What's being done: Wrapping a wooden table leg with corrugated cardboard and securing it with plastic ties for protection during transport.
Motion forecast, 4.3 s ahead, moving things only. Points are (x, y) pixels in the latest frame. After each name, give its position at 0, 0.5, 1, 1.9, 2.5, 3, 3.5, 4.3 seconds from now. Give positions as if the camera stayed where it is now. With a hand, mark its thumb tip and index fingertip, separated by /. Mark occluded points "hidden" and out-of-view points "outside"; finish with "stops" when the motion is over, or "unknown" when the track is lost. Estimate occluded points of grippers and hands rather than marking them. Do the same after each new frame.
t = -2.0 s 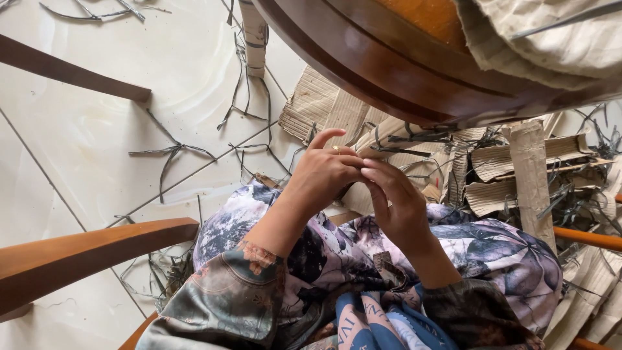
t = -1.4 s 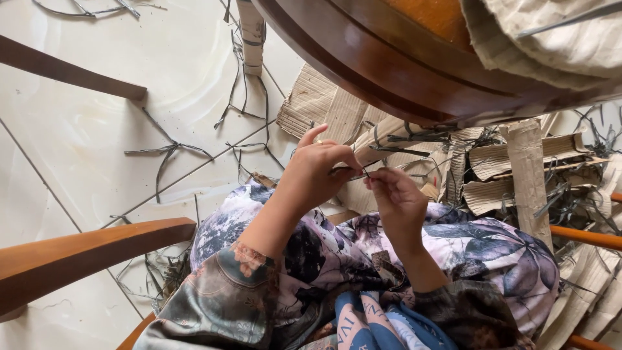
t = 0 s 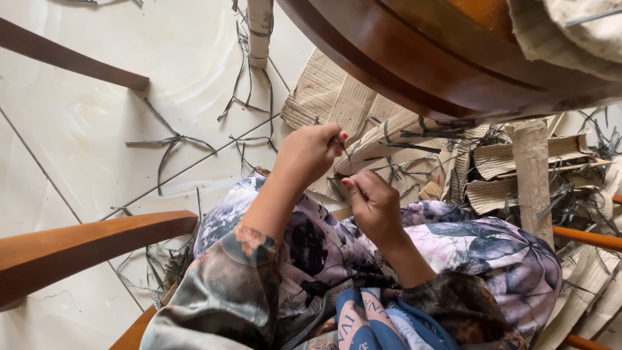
dark gray plastic tie: (348, 161) (366, 161) (368, 163) (362, 162) (361, 161) (360, 158) (357, 154) (363, 159)
left hand: (341, 138)/(338, 146) (349, 114)/(352, 133) (359, 157)/(352, 158) (364, 163)/(363, 161) (360, 167)/(360, 160) (358, 166)/(361, 161) (356, 162)/(358, 164) (362, 163)/(360, 158)
right hand: (344, 179)/(345, 189) (374, 186)/(375, 197) (373, 186)/(374, 196) (383, 174)/(369, 175) (364, 168)/(366, 167) (361, 159)/(377, 156) (355, 162)/(356, 156) (365, 166)/(362, 164)

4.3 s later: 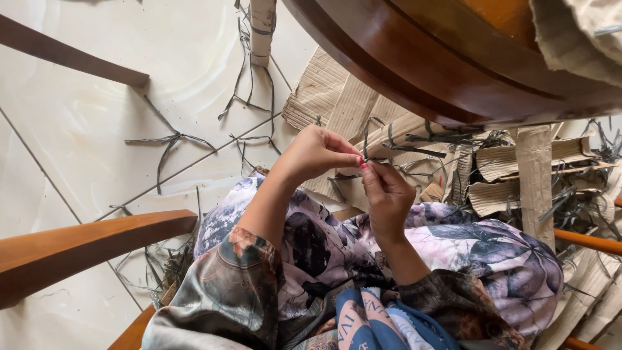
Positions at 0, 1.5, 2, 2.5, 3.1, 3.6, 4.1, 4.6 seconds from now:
dark gray plastic tie: hidden (357, 180) (395, 174) (388, 160) (345, 178) (345, 191) (347, 183) (345, 174)
left hand: (363, 163)/(361, 158) (339, 148)/(340, 132) (336, 148)/(341, 138) (349, 148)/(358, 145) (336, 175)/(334, 171) (355, 186)/(350, 176) (350, 188)/(347, 178) (344, 185)/(340, 184)
right hand: (366, 166)/(363, 165) (360, 185)/(361, 179) (402, 176)/(403, 184) (378, 150)/(378, 171) (366, 179)/(365, 179) (334, 194)/(332, 197) (352, 180)/(354, 184) (347, 175)/(350, 187)

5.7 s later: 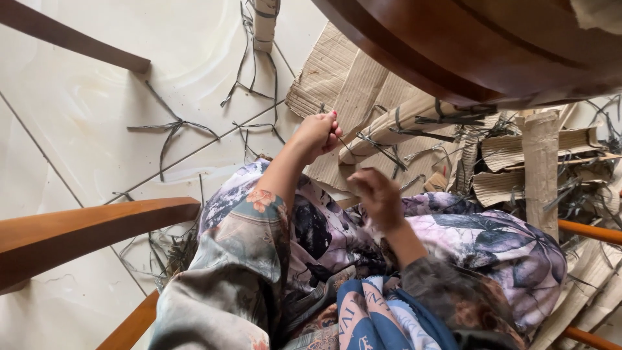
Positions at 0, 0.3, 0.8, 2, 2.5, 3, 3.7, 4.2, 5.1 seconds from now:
dark gray plastic tie: (347, 150) (356, 158) (353, 163) (343, 165) (346, 161) (344, 162) (346, 159) (346, 154) (353, 153)
left hand: (336, 113)/(340, 125) (349, 137)/(342, 147) (355, 156)/(351, 155) (351, 159)/(347, 156) (347, 161)/(348, 155) (343, 161)/(340, 159) (350, 148)/(345, 153) (347, 160)/(338, 155) (348, 159)/(346, 154)
right hand: (353, 180)/(354, 179) (362, 177)/(365, 176) (344, 182)/(347, 182) (346, 170)/(340, 171) (351, 155)/(355, 156) (349, 163)/(349, 157) (351, 161)/(354, 158) (348, 163)/(349, 156) (354, 159)/(352, 158)

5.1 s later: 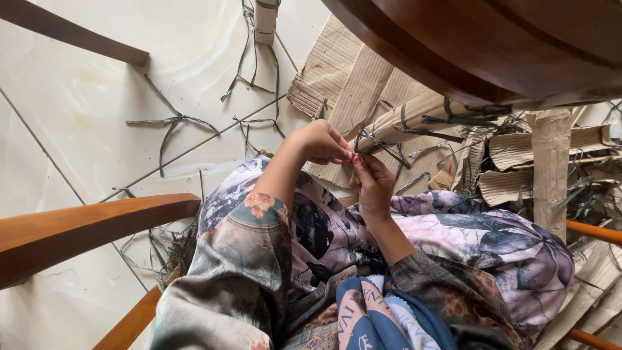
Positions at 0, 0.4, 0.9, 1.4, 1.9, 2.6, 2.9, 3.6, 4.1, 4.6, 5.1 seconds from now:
round-seat wooden chair: (481, 47) (481, 47) (481, 47) (481, 47) (481, 47) outside outside outside outside outside outside
dark gray plastic tie: (356, 151) (356, 150) (354, 156) (357, 154) (366, 137) hidden hidden hidden hidden hidden hidden
left hand: (350, 157)/(349, 152) (353, 159)/(348, 152) (355, 151)/(350, 149) (355, 143)/(353, 141) (398, 170)/(369, 127) (361, 137)/(359, 117) (330, 108)/(323, 85) (302, 88)/(293, 77) (290, 81)/(271, 79) (301, 80)/(245, 68) (441, 150)/(398, 75)
right hand: (357, 157)/(355, 156) (355, 158)/(358, 154) (357, 165)/(354, 168) (362, 185)/(362, 190) (427, 158)/(423, 153) outside/(592, 44) (584, 68)/(530, 57) (557, 117)/(491, 106) (451, 131)/(434, 115) (427, 150)/(407, 121) (438, 130)/(455, 122)

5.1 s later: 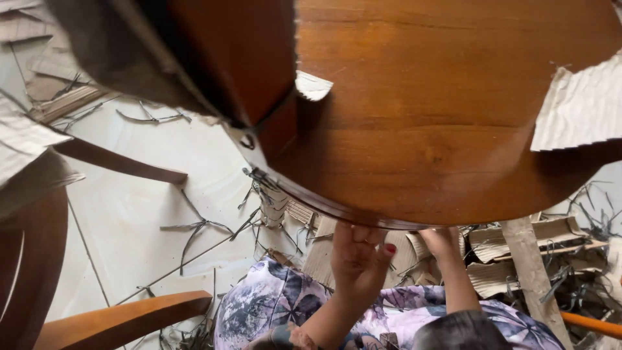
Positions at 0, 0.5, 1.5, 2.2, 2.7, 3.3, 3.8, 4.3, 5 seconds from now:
round-seat wooden chair: (418, 102) (397, 80) (350, 79) (323, 68) (360, 63) (360, 62) (366, 76) (334, 95) (304, 114)
left hand: (389, 246)/(357, 197) (333, 208)/(329, 202) (213, 199)/(230, 179) (362, 231)/(340, 230) (360, 233)/(347, 224) (358, 230)/(343, 225) (382, 229)/(364, 226) (382, 291)/(373, 274) (376, 294)/(371, 279)
right hand: (416, 223)/(430, 216) (391, 235)/(404, 226) (334, 265)/(345, 261) (509, 123)/(475, 140) (570, 158)/(485, 120) (484, 200)/(462, 184) (408, 304)/(409, 286) (407, 286)/(412, 269) (402, 289)/(408, 259)

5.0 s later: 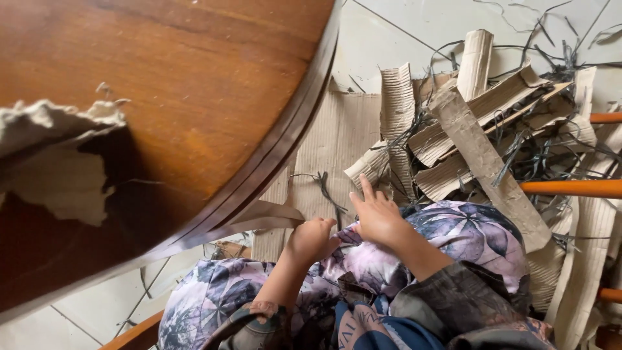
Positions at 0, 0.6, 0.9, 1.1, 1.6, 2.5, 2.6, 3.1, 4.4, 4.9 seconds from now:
round-seat wooden chair: (155, 107) (155, 107) (155, 107) (155, 107) (155, 107) (155, 107) (155, 107) (155, 107) (155, 107) (226, 40)
curled corrugated cardboard strip: (368, 165) (344, 164) (348, 154) (335, 167) stops
tapered corrugated cardboard strip: (398, 119) (398, 119) (398, 119) (398, 119) (398, 119) (398, 119) (398, 119) (398, 119) (268, 237) (286, 204)
dark gray plastic tie: hidden hidden hidden hidden hidden (402, 146) (404, 156) (411, 196) (377, 211) (350, 171)
left hand: (338, 240)/(332, 226) (344, 214)/(323, 192) (328, 193)/(330, 180) (334, 192)/(332, 181) (341, 241)/(340, 218) (392, 179)/(395, 164) (396, 187)/(400, 178) (405, 214)/(409, 198) (205, 270)/(224, 259) (228, 245)/(233, 227)
right hand: (354, 231)/(355, 197) (333, 224)/(322, 202) (359, 204)/(351, 202) (355, 190)/(356, 159) (373, 234)/(372, 209) (416, 224)/(414, 202) (416, 219)/(414, 192) (430, 211)/(418, 205) (359, 210)/(359, 202) (348, 123)/(322, 70)

